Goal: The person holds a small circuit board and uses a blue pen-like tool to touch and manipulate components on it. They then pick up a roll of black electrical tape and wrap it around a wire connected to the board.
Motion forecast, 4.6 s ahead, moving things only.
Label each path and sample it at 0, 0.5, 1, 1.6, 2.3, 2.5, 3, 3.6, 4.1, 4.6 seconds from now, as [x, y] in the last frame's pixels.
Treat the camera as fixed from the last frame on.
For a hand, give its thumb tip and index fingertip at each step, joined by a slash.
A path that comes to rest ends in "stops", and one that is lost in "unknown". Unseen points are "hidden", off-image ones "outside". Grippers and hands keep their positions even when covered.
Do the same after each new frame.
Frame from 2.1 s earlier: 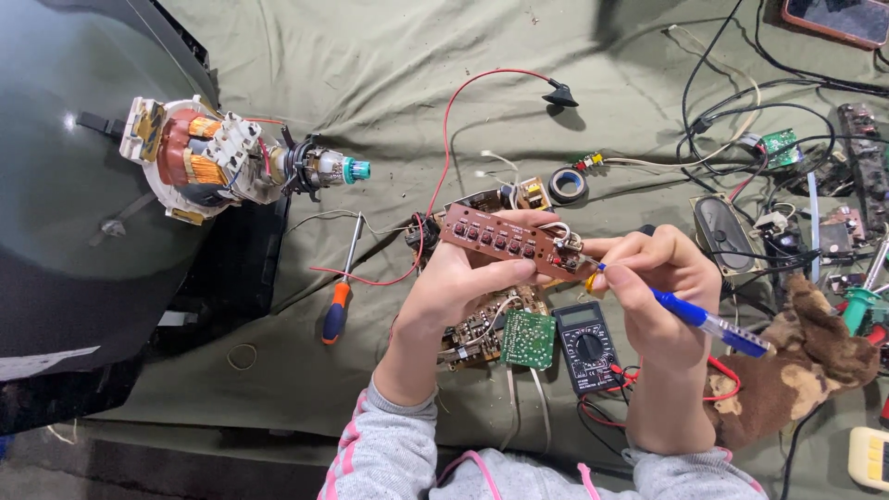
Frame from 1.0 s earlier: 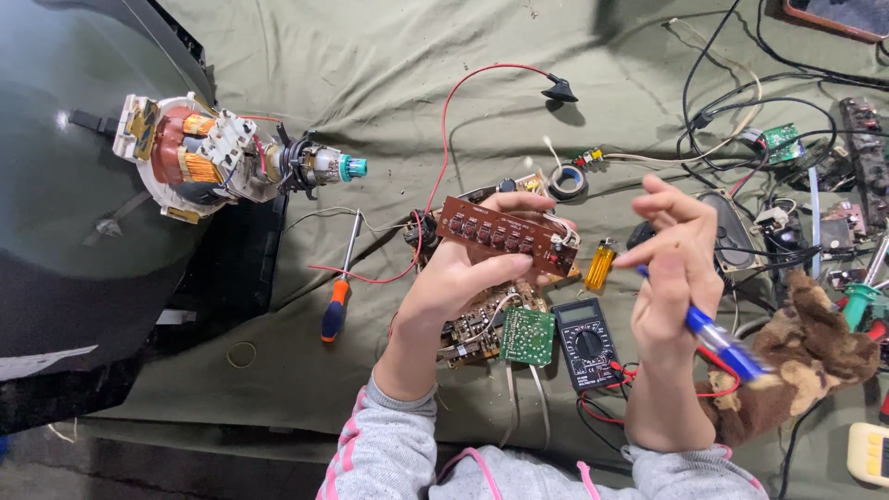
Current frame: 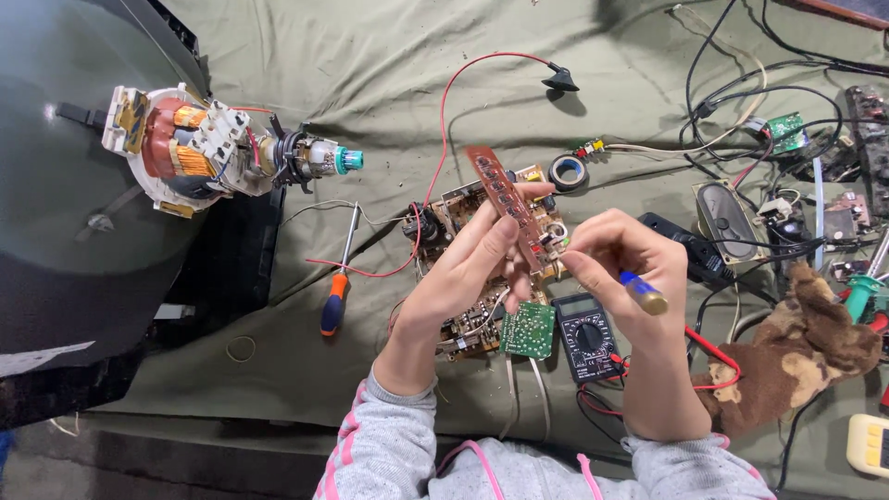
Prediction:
small brown circuit board with buttons and wires: [506, 206] [525, 199] [546, 212] [568, 221] [573, 228] [569, 234] [570, 250] hidden hidden hidden
blue pen-like tester screwdriver: [638, 287] [585, 311] [599, 283] [647, 275] [636, 279] [648, 274] [653, 287] [558, 393] [687, 391] [819, 333]
left hand: [513, 220]/[545, 184] [509, 191]/[553, 185] [560, 242]/[515, 132] [581, 244]/[595, 177] [565, 244]/[591, 180] [562, 249]/[589, 192] [562, 267]/[592, 215] [517, 367]/[509, 400] [591, 375]/[645, 356] [697, 313]/[743, 288]
right hand: [562, 251]/[566, 256] [547, 250]/[546, 240] [581, 217]/[586, 220] [581, 236]/[586, 221] [575, 249]/[584, 241] [572, 254]/[580, 258] [568, 264]/[576, 262] [510, 392]/[531, 371] [590, 363]/[599, 375] [703, 330]/[708, 334]

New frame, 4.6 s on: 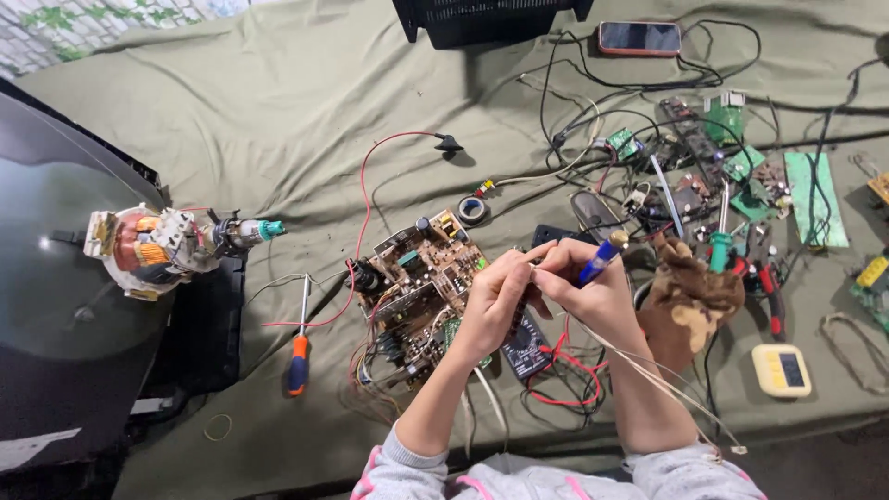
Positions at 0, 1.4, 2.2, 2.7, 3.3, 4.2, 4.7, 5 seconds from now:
small brown circuit board with buttons and wires: hidden [492, 420] [485, 439] outside outside [462, 439] stops
blue pen-like tester screwdriver: [599, 260] [566, 415] outside outside outside outside outside outside
left hand: [521, 267]/[549, 244] [495, 400]/[497, 397] [491, 498]/[513, 437] outside outside [464, 499]/[489, 438] [478, 491]/[490, 437] outside/[490, 439]
right hand: [532, 279]/[540, 282] [528, 420]/[523, 402] [533, 497]/[535, 477] outside outside outside outside/[531, 499] [529, 492]/outside

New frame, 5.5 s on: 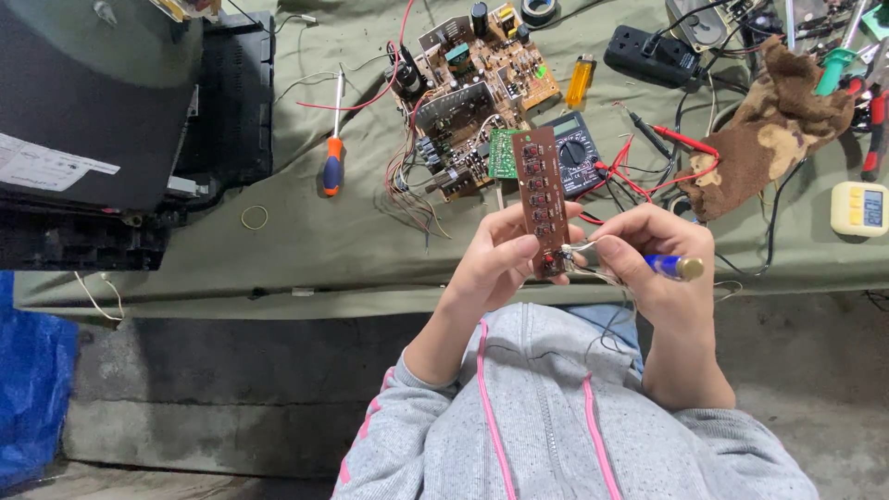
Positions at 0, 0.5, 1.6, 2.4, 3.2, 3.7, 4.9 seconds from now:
small brown circuit board with buttons and wires: [540, 200] [530, 190] [549, 197] [563, 205] [501, 220] [524, 143] [481, 138]
blue pen-like tester screwdriver: [664, 265] [634, 227] [684, 239] [677, 217] [704, 278] [640, 230] [580, 93]
left hand: [541, 244]/[575, 210] [519, 225]/[564, 200] [539, 222]/[574, 213] [547, 230]/[587, 226] [519, 271]/[550, 226] [533, 179]/[556, 147] [506, 163]/[494, 175]
right hand: [596, 239]/[595, 239] [565, 236]/[578, 233] [615, 232]/[627, 258] [622, 244]/[637, 268] [618, 285]/[604, 275] [592, 168]/[592, 180] [596, 103]/[590, 83]

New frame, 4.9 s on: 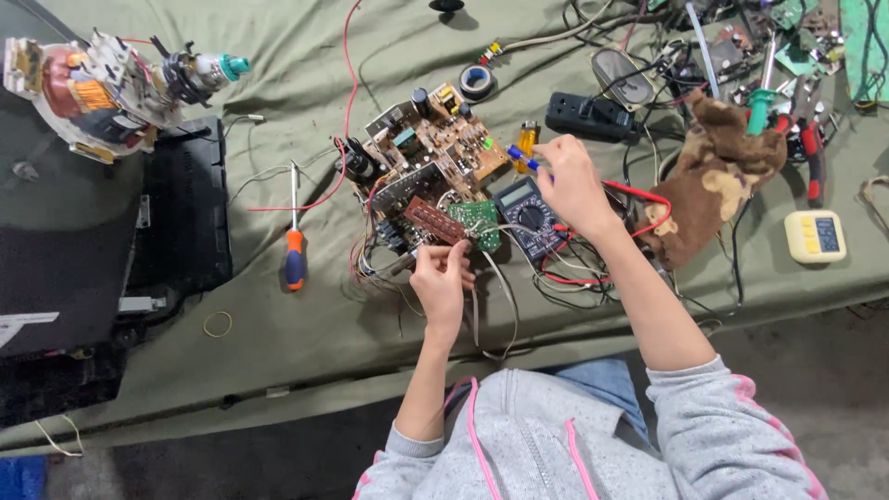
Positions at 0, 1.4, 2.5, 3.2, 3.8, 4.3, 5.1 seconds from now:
blue pen-like tester screwdriver: [526, 161] [552, 165] stops
roll of black electrical tape: [476, 82] [498, 280] [524, 292] [541, 338] [550, 342] [518, 333] [516, 286]
left hand: [465, 243]/[455, 254] [513, 311]/[467, 254] [485, 305]/[494, 305] [524, 333]/[530, 332] [535, 327]/[537, 339] [497, 316]/[502, 321] [494, 289]/[454, 294]
right hand: [542, 171]/[533, 154] [509, 308]/[503, 295] [514, 317]/[516, 307] [541, 309]/[552, 332] [535, 306]/[571, 339] [511, 281]/[492, 303] [507, 304]/[508, 308]

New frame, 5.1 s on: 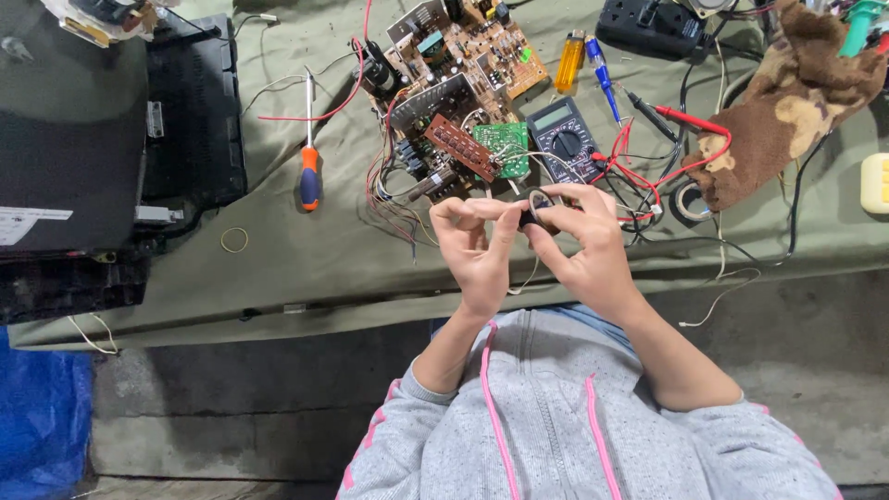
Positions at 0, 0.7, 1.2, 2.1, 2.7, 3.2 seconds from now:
roll of black electrical tape: [542, 210] [559, 195] [561, 198] [574, 208] [583, 221] [580, 218]
left hand: [517, 210]/[472, 213] [516, 224]/[459, 179] [538, 221]/[525, 201] [540, 225]/[511, 213] [543, 227]/[515, 205] [540, 215]/[501, 204]
right hand: [530, 228]/[531, 233] [535, 219]/[543, 212] [543, 221]/[543, 210] [550, 216]/[560, 214] [557, 222]/[563, 228] [555, 224]/[560, 227]

